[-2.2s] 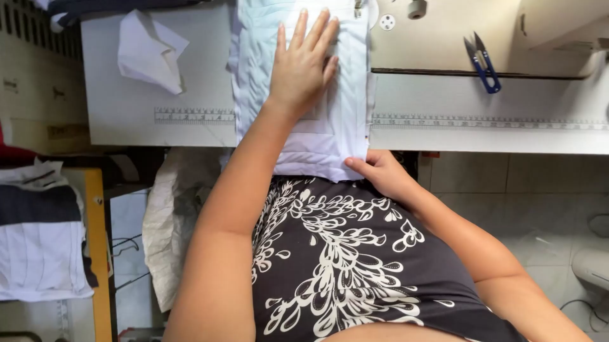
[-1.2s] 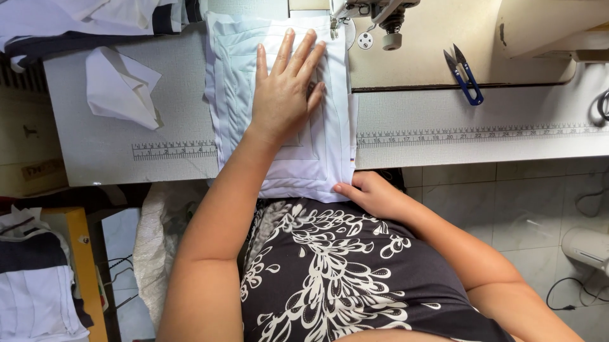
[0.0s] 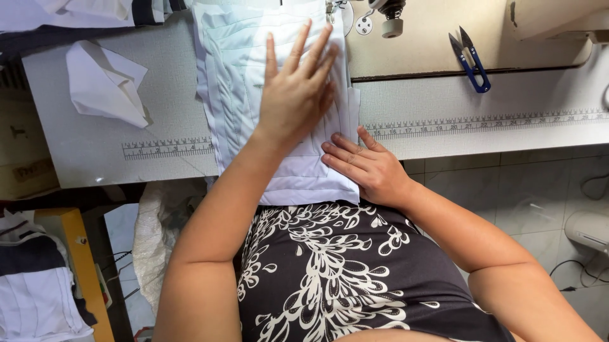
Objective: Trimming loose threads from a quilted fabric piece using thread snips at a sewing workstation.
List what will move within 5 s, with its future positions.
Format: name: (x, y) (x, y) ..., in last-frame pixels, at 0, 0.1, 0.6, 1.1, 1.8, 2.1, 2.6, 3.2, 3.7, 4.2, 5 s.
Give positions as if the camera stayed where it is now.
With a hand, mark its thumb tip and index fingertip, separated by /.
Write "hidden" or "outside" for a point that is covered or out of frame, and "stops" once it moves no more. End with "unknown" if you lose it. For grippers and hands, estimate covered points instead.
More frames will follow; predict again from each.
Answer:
white quilted fabric piece: (280, 105) (276, 103) (280, 104) (278, 92) (265, 45) (258, 22) (252, 15) (254, 19) (252, 20) (253, 16) outside
left hand: (334, 80)/(336, 45) (350, 87)/(347, 50) (324, 74)/(313, 30) (318, 68)/(312, 20) (312, 29)/outside (303, 12)/outside outside (305, 19)/outside (319, 71)/(318, 8) (316, 62)/outside (312, 18)/outside
right hand: (347, 167)/(325, 156) (346, 166)/(324, 155) (348, 165)/(325, 156) (351, 153)/(326, 146) (336, 119)/(304, 93) (324, 91)/(299, 75) (325, 80)/(303, 66) (321, 86)/(309, 78) (320, 95)/(317, 87) (328, 113)/(319, 96) (323, 84)/(329, 74)

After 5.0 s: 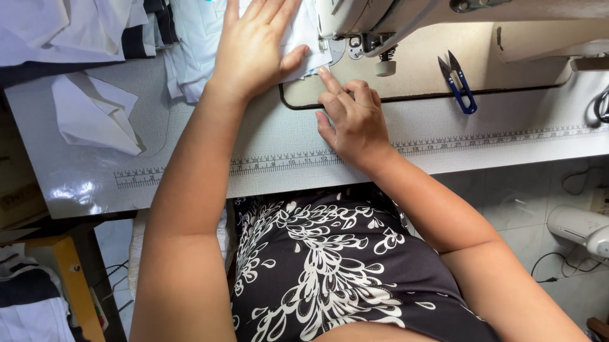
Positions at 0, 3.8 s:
white quilted fabric piece: (238, 28) (199, 128)
left hand: (306, 48)/outside (253, 90)/(231, 71)
right hand: (318, 112)/(323, 103) (608, 129)/(576, 107)

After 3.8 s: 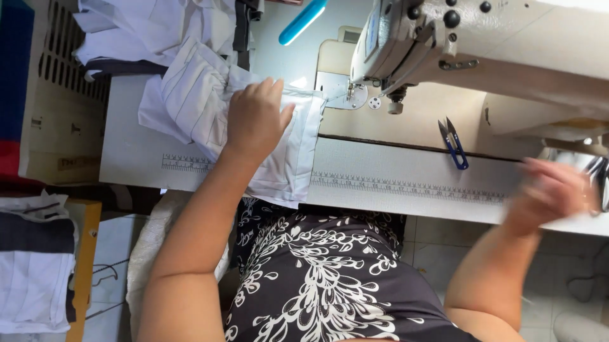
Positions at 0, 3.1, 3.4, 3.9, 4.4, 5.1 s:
white quilted fabric piece: (247, 128) (226, 125) (226, 124) (221, 124) (216, 132) (210, 130)
blue thread snips: (453, 145) (453, 145) (453, 145) (417, 116) (318, 154) (279, 125)
left hand: (295, 109)/(284, 92) (259, 93)/(256, 98) (248, 92)/(249, 95) (255, 90)/(254, 96) (260, 92)/(264, 96) (264, 93)/(265, 96)
right hand: (569, 181)/(545, 164) (588, 189)/(582, 176) (463, 117)/(453, 111) (417, 125)/(425, 116) (319, 153)/(306, 139) (282, 111)/(267, 111)

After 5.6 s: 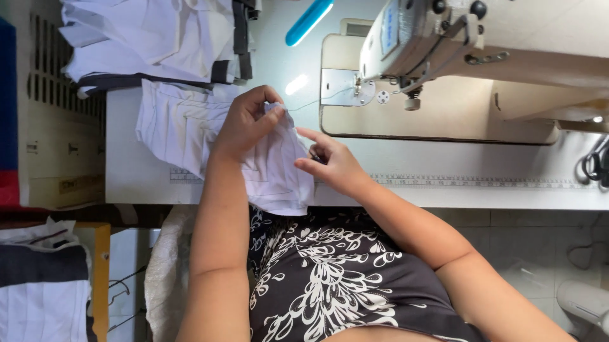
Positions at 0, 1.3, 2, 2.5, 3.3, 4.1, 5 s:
white quilted fabric piece: (226, 144) (309, 154) (317, 159) (320, 157) (315, 148) (303, 150) (294, 150)
blue thread snips: (317, 157) (451, 119) stops
left hand: (281, 111)/(281, 109) (255, 134)/(233, 132) (253, 145)/(242, 158) (271, 158)/(254, 119) (325, 181)/(320, 141) (364, 147)/(365, 121) (362, 138)/(358, 96)
right hand: (299, 161)/(299, 129) (452, 126)/(463, 100) (374, 155)/(384, 141) (386, 143)/(388, 142) (358, 214)/(357, 187) (391, 179)/(390, 174) (366, 105)/(369, 90)

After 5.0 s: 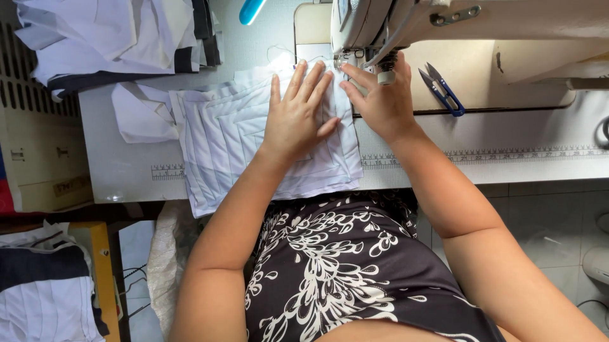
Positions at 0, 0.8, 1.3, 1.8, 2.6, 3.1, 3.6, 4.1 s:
white quilted fabric piece: (268, 138) (264, 134) (261, 134) (260, 130) (256, 125) (253, 109) (254, 87) (256, 72)
left hand: (340, 119)/(331, 73) (334, 119)/(321, 72) (329, 119)/(318, 76) (325, 119)/(318, 75) (324, 116)/(317, 71) (321, 96)/(329, 76) (318, 96)/(323, 48) (315, 72)/(315, 23)
right hand: (342, 82)/(343, 65) (359, 119)/(361, 103) (328, 194)/(324, 182) (330, 197)/(325, 186) (327, 195)/(324, 186) (321, 176)/(315, 164) (317, 158)/(313, 141) (319, 147)/(315, 132)

